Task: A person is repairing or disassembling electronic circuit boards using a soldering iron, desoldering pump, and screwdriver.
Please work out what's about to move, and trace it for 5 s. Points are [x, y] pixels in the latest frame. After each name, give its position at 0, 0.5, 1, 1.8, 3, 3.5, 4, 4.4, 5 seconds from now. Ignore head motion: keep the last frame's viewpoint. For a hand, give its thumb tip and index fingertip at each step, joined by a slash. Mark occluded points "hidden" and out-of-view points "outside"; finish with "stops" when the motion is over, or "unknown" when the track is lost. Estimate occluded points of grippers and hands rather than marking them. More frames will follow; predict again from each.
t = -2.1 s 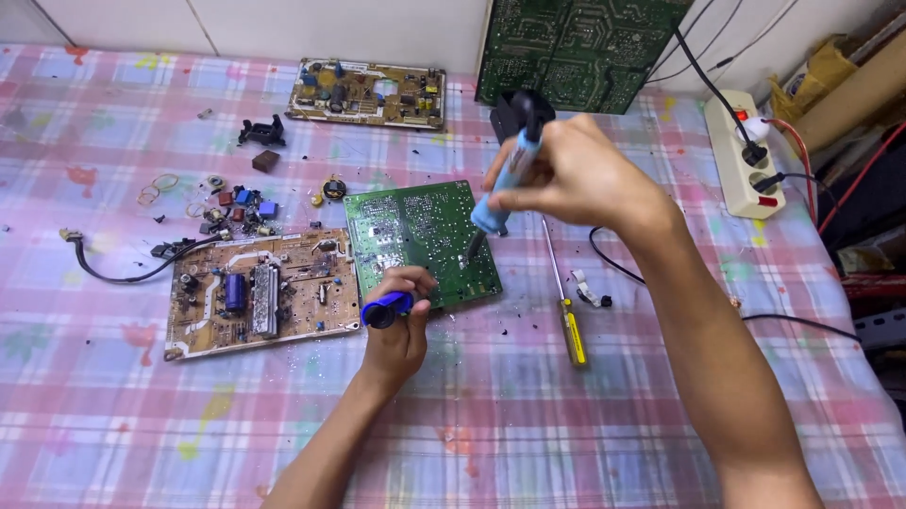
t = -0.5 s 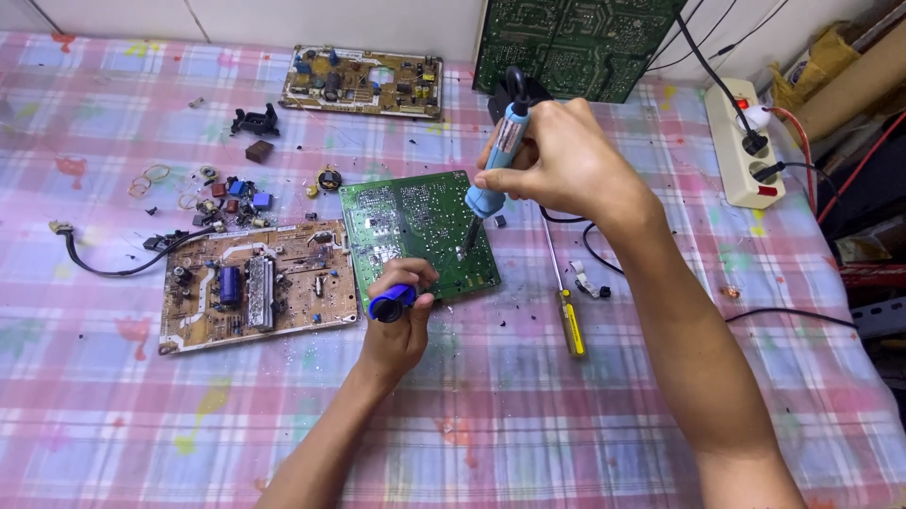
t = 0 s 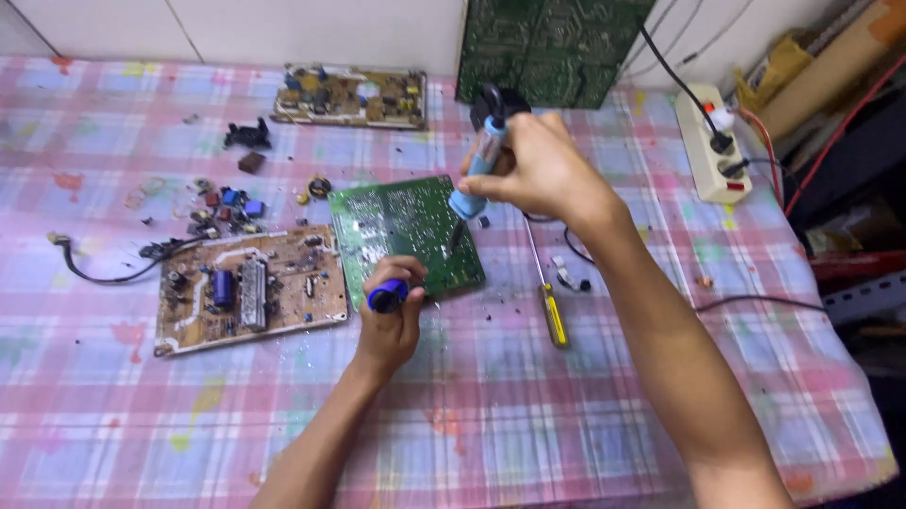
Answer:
light blue soldering iron: [474, 181] [525, 204] [596, 136] [563, 160] [555, 165] stops
blue desoldering pump: [392, 291] [385, 287] [375, 280] [378, 280] [380, 284] [374, 279] [376, 276] [346, 290] [349, 331]
square green and tan circuit board: [406, 239] [406, 239] [406, 239] [406, 239] [406, 239] [406, 239] [406, 239] [406, 239] [393, 224]
left hand: [418, 289]/[408, 278] [412, 287]/[404, 276] [404, 279]/[397, 269] [406, 280]/[399, 269] [408, 283]/[401, 270] [405, 279]/[395, 266] [403, 277]/[396, 265] [383, 286]/[369, 269] [389, 331]/[363, 324]
right hand: [463, 193]/[477, 178] [520, 201]/[523, 186] [609, 124]/[616, 121] [560, 165]/[576, 158] unknown

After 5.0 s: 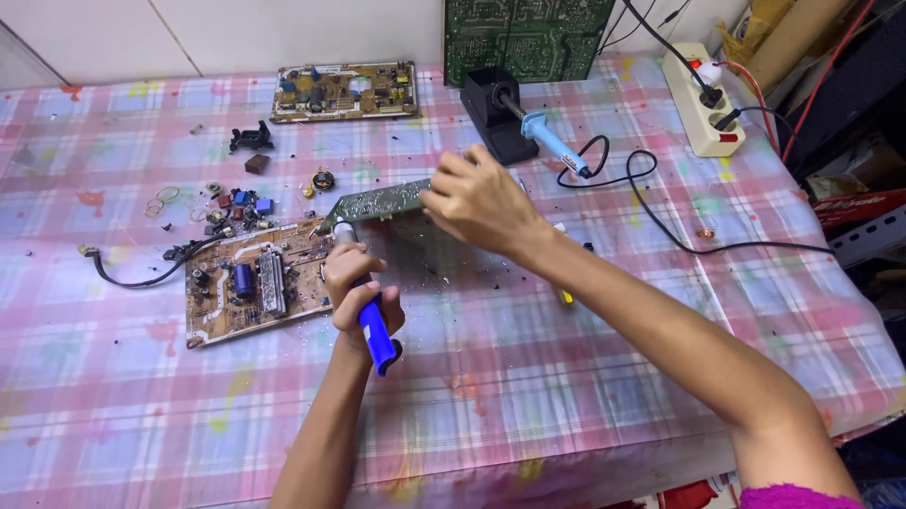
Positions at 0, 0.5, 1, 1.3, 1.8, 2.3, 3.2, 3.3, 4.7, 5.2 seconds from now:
blue desoldering pump: [364, 294] [357, 297] [361, 288] [368, 284] [372, 274] [371, 270] [374, 265] [374, 264] [370, 242] [370, 239]
square green and tan circuit board: [396, 202] [385, 177] [438, 237] [443, 234] [443, 221] [410, 194] [397, 204] [399, 209] stops
left hand: [400, 291]/[375, 287] [383, 296]/[369, 290] [390, 284]/[371, 279] [393, 277]/[374, 266] [396, 266]/[378, 257] [394, 264]/[377, 253] [396, 262]/[382, 249] [396, 262]/[381, 249] [391, 241]/[381, 230] [392, 238]/[383, 226]
right hand: [426, 204]/[437, 201] [412, 132]/[418, 135] [489, 224]/[507, 231] [500, 239]/[500, 245] [492, 234]/[498, 229] [451, 195]/[463, 174] [465, 227]/[455, 173] [469, 230]/[457, 178] unknown

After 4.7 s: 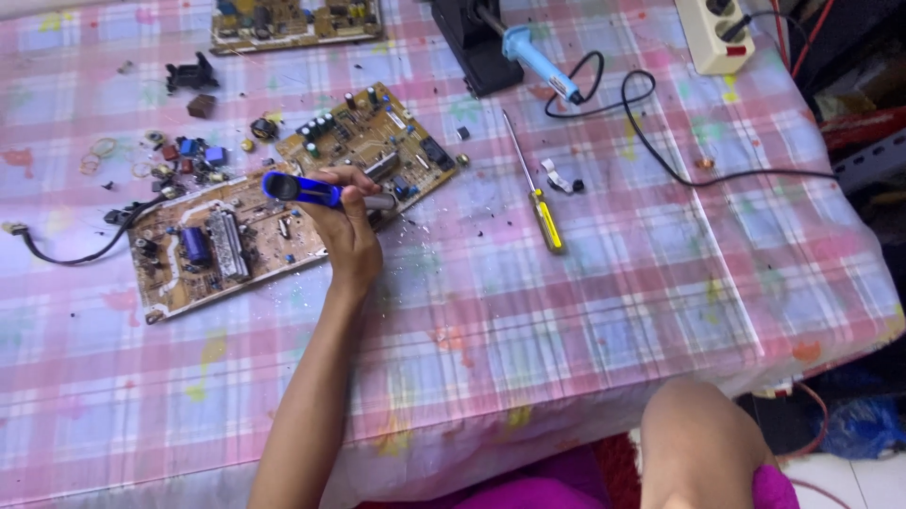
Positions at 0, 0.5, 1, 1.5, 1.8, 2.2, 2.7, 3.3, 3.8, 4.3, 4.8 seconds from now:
blue desoldering pump: [326, 194] [325, 191] [316, 201] [263, 207] [279, 208] [297, 207] [298, 211] [305, 208] [345, 197] [347, 196] [319, 202]
yellow-handled screwdriver: [537, 194] [537, 194] [537, 194] [522, 275] [541, 291] [476, 344] [482, 339] [479, 212] [514, 235] [533, 201] [548, 209]
small round coil component: [463, 160] [463, 160] [463, 160] [460, 176] [468, 228] [468, 228] [468, 228] [468, 228] [410, 237] [460, 186] [460, 186]
left hand: [348, 192]/[338, 179] [350, 188]/[340, 174] [349, 197]/[333, 181] [293, 192]/[277, 181] [302, 193]/[293, 183] [318, 195]/[308, 188] [320, 196]/[310, 190] [329, 196]/[314, 183] [368, 194]/[363, 182] [375, 203]/[357, 184] [347, 205]/[322, 178]

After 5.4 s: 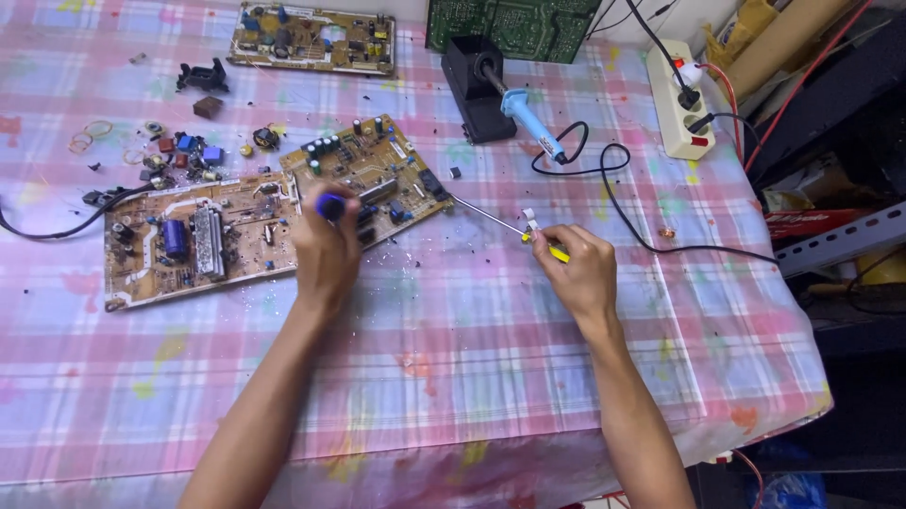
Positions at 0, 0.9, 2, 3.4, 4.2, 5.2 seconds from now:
blue desoldering pump: [335, 206] [382, 228] [366, 235] [355, 229] [349, 228] [391, 236]
square green and tan circuit board: [367, 184] [401, 217] [415, 247] stops
yellow-handled screwdriver: [528, 238] [522, 230] [503, 248] [535, 252] [559, 235] [526, 251]
left hand: [353, 201]/[338, 194] [404, 246]/[390, 219] [402, 249]/[382, 222] [388, 230]/[368, 207] [379, 223]/[362, 210] [405, 233]/[404, 215]
right hand: [535, 235]/[538, 241] [521, 240]/[525, 238] [500, 260]/[510, 253] [533, 263]/[543, 257] [559, 243]/[564, 224] [525, 261]/[526, 243]

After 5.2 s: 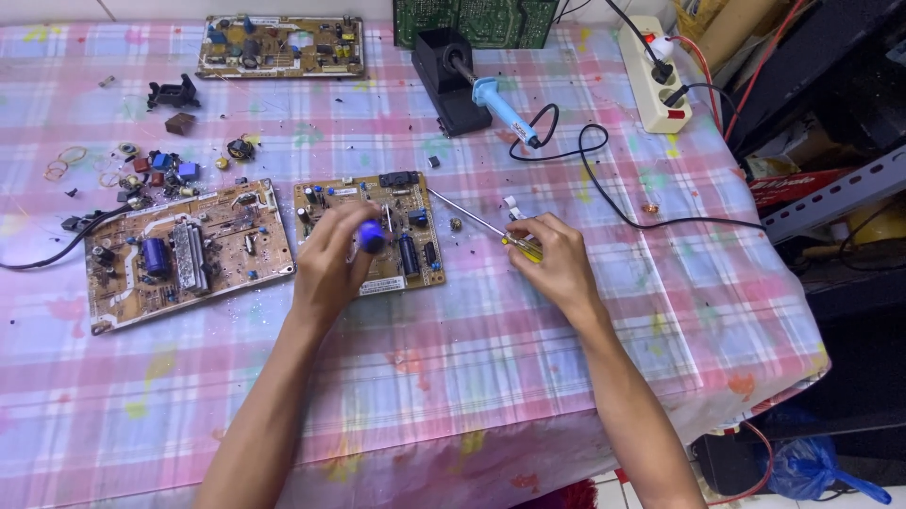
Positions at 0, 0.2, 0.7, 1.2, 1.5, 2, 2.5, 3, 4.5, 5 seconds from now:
blue desoldering pump: [367, 235] [326, 222] [366, 233] [302, 219] [262, 207] [277, 187] [273, 201] [198, 229] [209, 229] [216, 212]
yellow-handled screwdriver: [508, 239] [509, 240] [508, 250] [509, 248] [507, 245] [511, 240] [513, 232] [458, 274] [404, 163] [378, 124]
left hand: [381, 231]/[378, 212] [355, 225]/[338, 205] [368, 222]/[374, 210] [329, 219]/[313, 205] [286, 198]/[265, 184] [296, 191]/[273, 174] [300, 203]/[275, 185] [230, 217]/[194, 204] [237, 219]/[212, 205] [252, 230]/[227, 200]
right hand: [508, 249]/[508, 231] [509, 249]/[507, 230] [504, 260]/[508, 244] [506, 258]/[506, 240] [508, 255]/[505, 237] [512, 253]/[507, 234] [502, 253]/[511, 229] [459, 291]/[463, 278] [415, 216]/[454, 184] [405, 152]/[413, 143]

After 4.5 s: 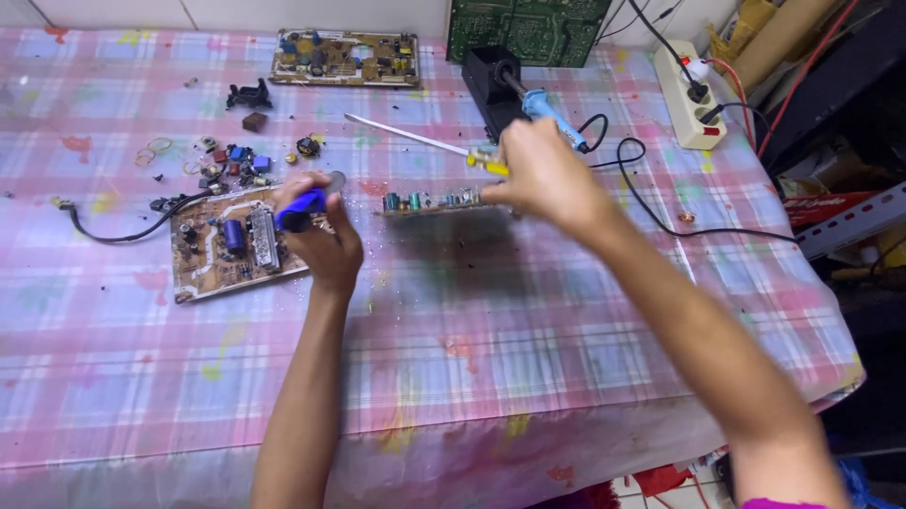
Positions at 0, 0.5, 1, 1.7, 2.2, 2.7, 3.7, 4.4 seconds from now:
blue desoldering pump: [310, 204] [311, 191] [296, 259] [231, 228] [312, 237] [340, 219] [195, 211] [158, 185]
square green and tan circuit board: [442, 205] [442, 217] [435, 231] [432, 226] stops
brown circuit board with black cable: [260, 238] [260, 238] [267, 228] [255, 207] [278, 217] [283, 213] [291, 222] [284, 239]
yellow-handled screwdriver: [473, 157] [445, 124] [430, 131] [475, 178] [504, 244] [507, 234] [520, 242] [513, 244]
left hand: [335, 196]/[313, 183] [339, 209]/[321, 181] [319, 248]/[321, 252] [259, 207]/[258, 218] [337, 220]/[337, 221] [350, 204]/[354, 204] [255, 213]/[202, 211] [177, 185]/[141, 179]
right hand: [478, 206]/[515, 179] [467, 151]/[474, 143] [438, 160]/[451, 156] [479, 199]/[490, 191] [505, 255]/[508, 238] [508, 255]/[506, 229] [519, 260]/[524, 240] [470, 273]/[467, 270]

